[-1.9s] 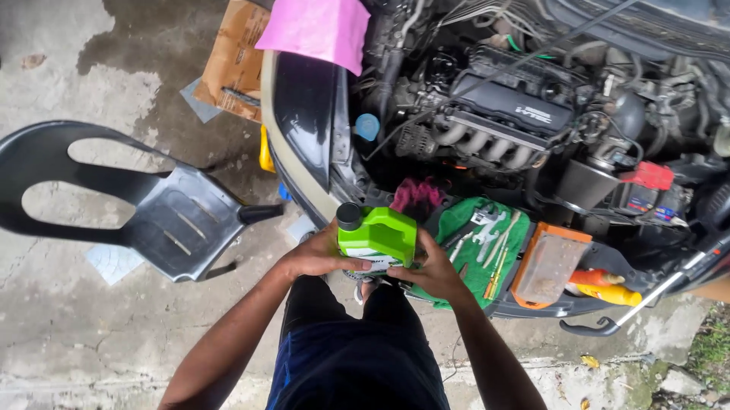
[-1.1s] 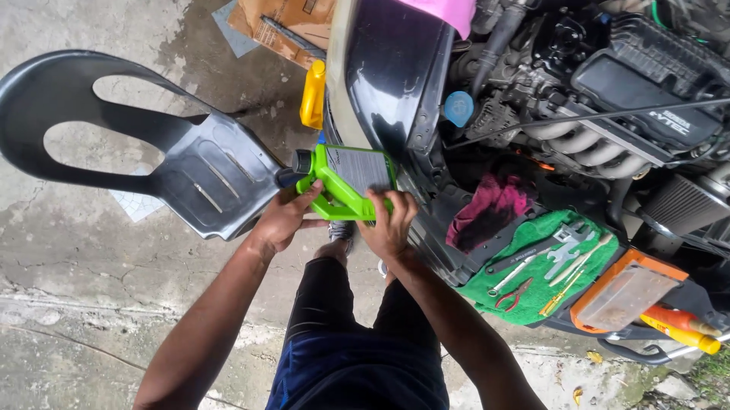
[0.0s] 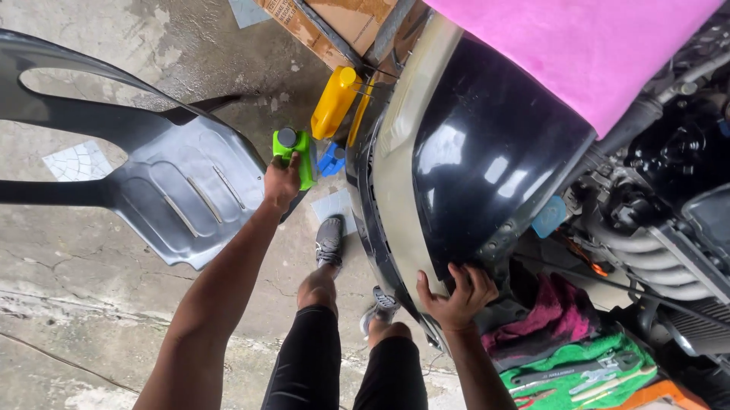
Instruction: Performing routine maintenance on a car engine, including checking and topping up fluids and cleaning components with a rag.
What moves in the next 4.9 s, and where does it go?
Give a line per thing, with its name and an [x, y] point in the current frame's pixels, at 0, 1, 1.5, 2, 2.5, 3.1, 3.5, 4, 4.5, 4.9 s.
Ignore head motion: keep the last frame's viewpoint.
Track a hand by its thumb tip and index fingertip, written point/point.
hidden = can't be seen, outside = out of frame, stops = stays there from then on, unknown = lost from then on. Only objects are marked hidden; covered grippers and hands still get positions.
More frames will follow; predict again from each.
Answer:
green coolant bottle: [293, 157] [295, 132] [300, 132] [290, 159] [290, 159] [290, 159] [290, 159] [290, 159] hidden hidden
stained pink and black rag: [545, 321] [545, 321] [545, 321] [545, 321] [545, 321] [545, 321] [571, 308] outside [695, 118] [702, 100]
left hand: [296, 150]/[293, 162] [302, 149]/[297, 151] [310, 153]/[299, 150] [301, 168]/[279, 161] [248, 145]/[240, 147] [478, 141]/[470, 137] [573, 242]/[565, 245] [584, 229]/[561, 199] [544, 215]/[521, 209] [540, 212]/[519, 206]

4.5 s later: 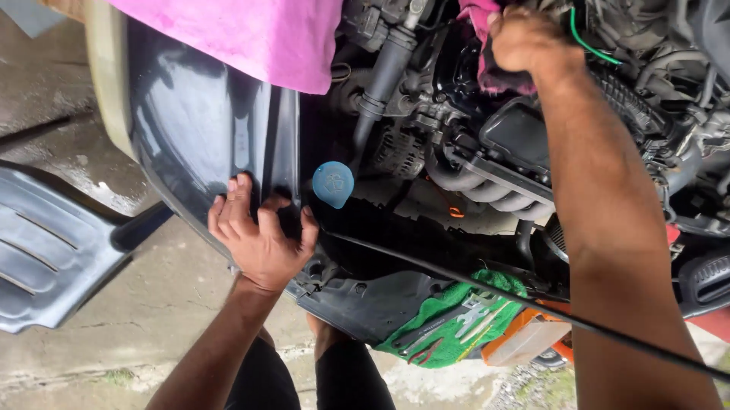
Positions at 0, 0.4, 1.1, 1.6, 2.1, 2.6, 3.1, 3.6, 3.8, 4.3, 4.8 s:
stained pink and black rag: [493, 48] [487, 30] [455, 51] [480, 63] [451, 280] [425, 288] [423, 300] stops
black oil filler cap: hidden hidden [627, 147] [627, 147] [632, 153] [638, 159] [643, 165] [596, 187] [571, 213] [541, 203] [541, 77]
left hand: [304, 207]/[280, 206] [302, 204]/[280, 202] [302, 207]/[282, 204] [303, 212]/[283, 208] [304, 210]/[284, 218] [309, 213]/[285, 214] [310, 219]/[289, 222] [310, 218]/[292, 219] [310, 220]/[291, 220] [308, 215]/[287, 215] [308, 215]/[285, 213]
right hand: [486, 15]/[502, 30] [498, 36]/[479, 34] [426, 94]/[443, 88] [464, 93]/[469, 92] [481, 283]/[476, 276] [403, 313]/[435, 286] [599, 183]/[666, 145] [563, 191]/[615, 162] [534, 219]/[590, 187] [510, 221]/[550, 174] [513, 102]/[546, 105]

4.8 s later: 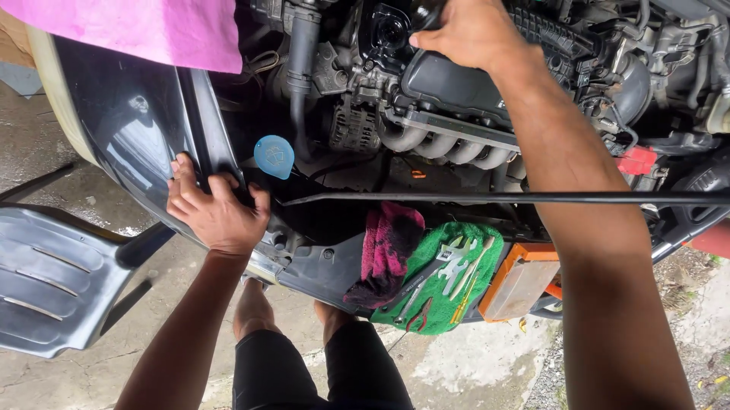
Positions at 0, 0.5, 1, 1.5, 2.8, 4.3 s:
black oil filler cap: [427, 14] [400, 7] outside [398, 24] stops
right hand: [410, 43]/[443, 39] [390, 27]/outside [400, 25]/outside [406, 44]/[394, 10] [409, 37]/[392, 14] [384, 47]/[399, 2]

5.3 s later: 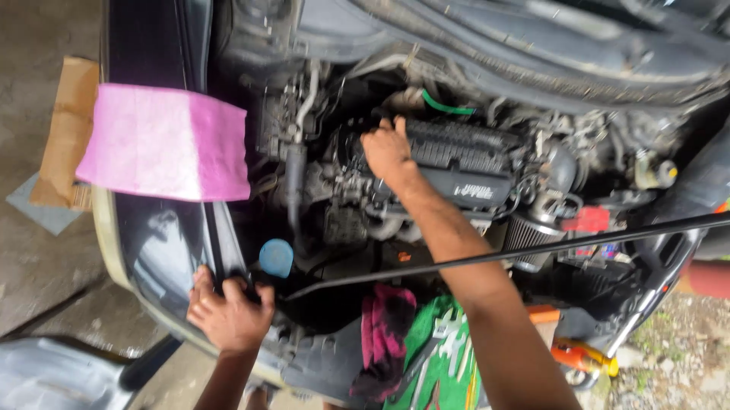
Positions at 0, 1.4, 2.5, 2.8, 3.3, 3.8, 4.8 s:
stained pink and black rag: [383, 339] [383, 339] [383, 339] [383, 339] [383, 339] [383, 339] [391, 323]
right hand: [375, 149]/[370, 150] [358, 147]/[366, 139] [396, 116]/[385, 128] [360, 143]/[379, 148] [366, 145]/[379, 155] [360, 138]/[382, 157] [409, 299]/[409, 282]

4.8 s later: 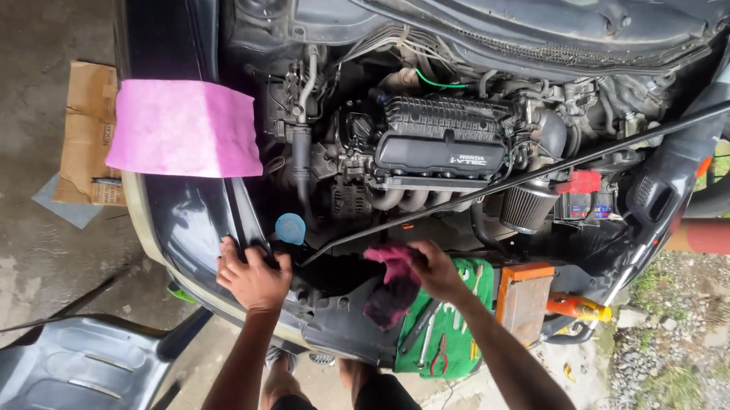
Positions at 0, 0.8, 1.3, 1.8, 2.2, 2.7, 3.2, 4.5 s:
stained pink and black rag: [392, 282] [375, 168] [373, 161] [362, 158] [354, 140] [405, 247] [428, 173] [379, 325]
left hand: [275, 259]/[263, 263] [274, 257]/[256, 260] [277, 259]/[258, 262] [275, 257]/[253, 259] [274, 257]/[257, 260] [266, 276]/[248, 273] [252, 384]/[244, 376] [372, 361]/[358, 342]
right hand: [408, 262]/[408, 248] [365, 128]/[366, 143] [362, 124]/[372, 141] [354, 117]/[361, 127] [355, 130]/[361, 124] [412, 225]/[415, 212] [427, 192]/[426, 172] [397, 371]/[414, 349]

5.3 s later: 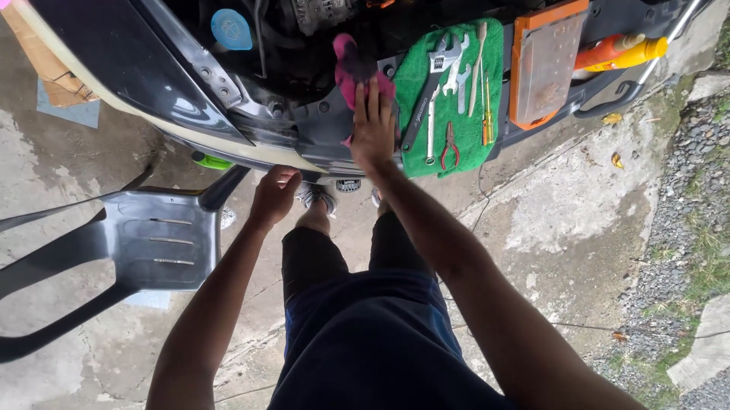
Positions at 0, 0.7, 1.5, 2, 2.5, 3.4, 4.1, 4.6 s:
stained pink and black rag: [360, 85] [343, 99] [361, 106] stops
red-handled pliers: [449, 146] [449, 146] [448, 142] [446, 140] [459, 146] [459, 136] [455, 117] [455, 117]
yellow-handled screwdriver: [487, 114] [487, 114] [487, 114] [487, 114] [497, 115] [501, 98] stops
left hand: [300, 177]/[298, 174] [359, 150]/[353, 149] [367, 163]/[361, 158] [347, 170]/[341, 167] [415, 158]/[407, 166] [376, 166]/[368, 169] [388, 180]/[384, 195] [421, 155]/[414, 158]
right hand: [356, 120]/[361, 87] [364, 137]/[364, 100] [415, 110]/[428, 104] [440, 135]/[445, 129] [486, 131]/[486, 130] [463, 148]/[467, 145] [448, 185]/[449, 183] [477, 107]/[474, 95]

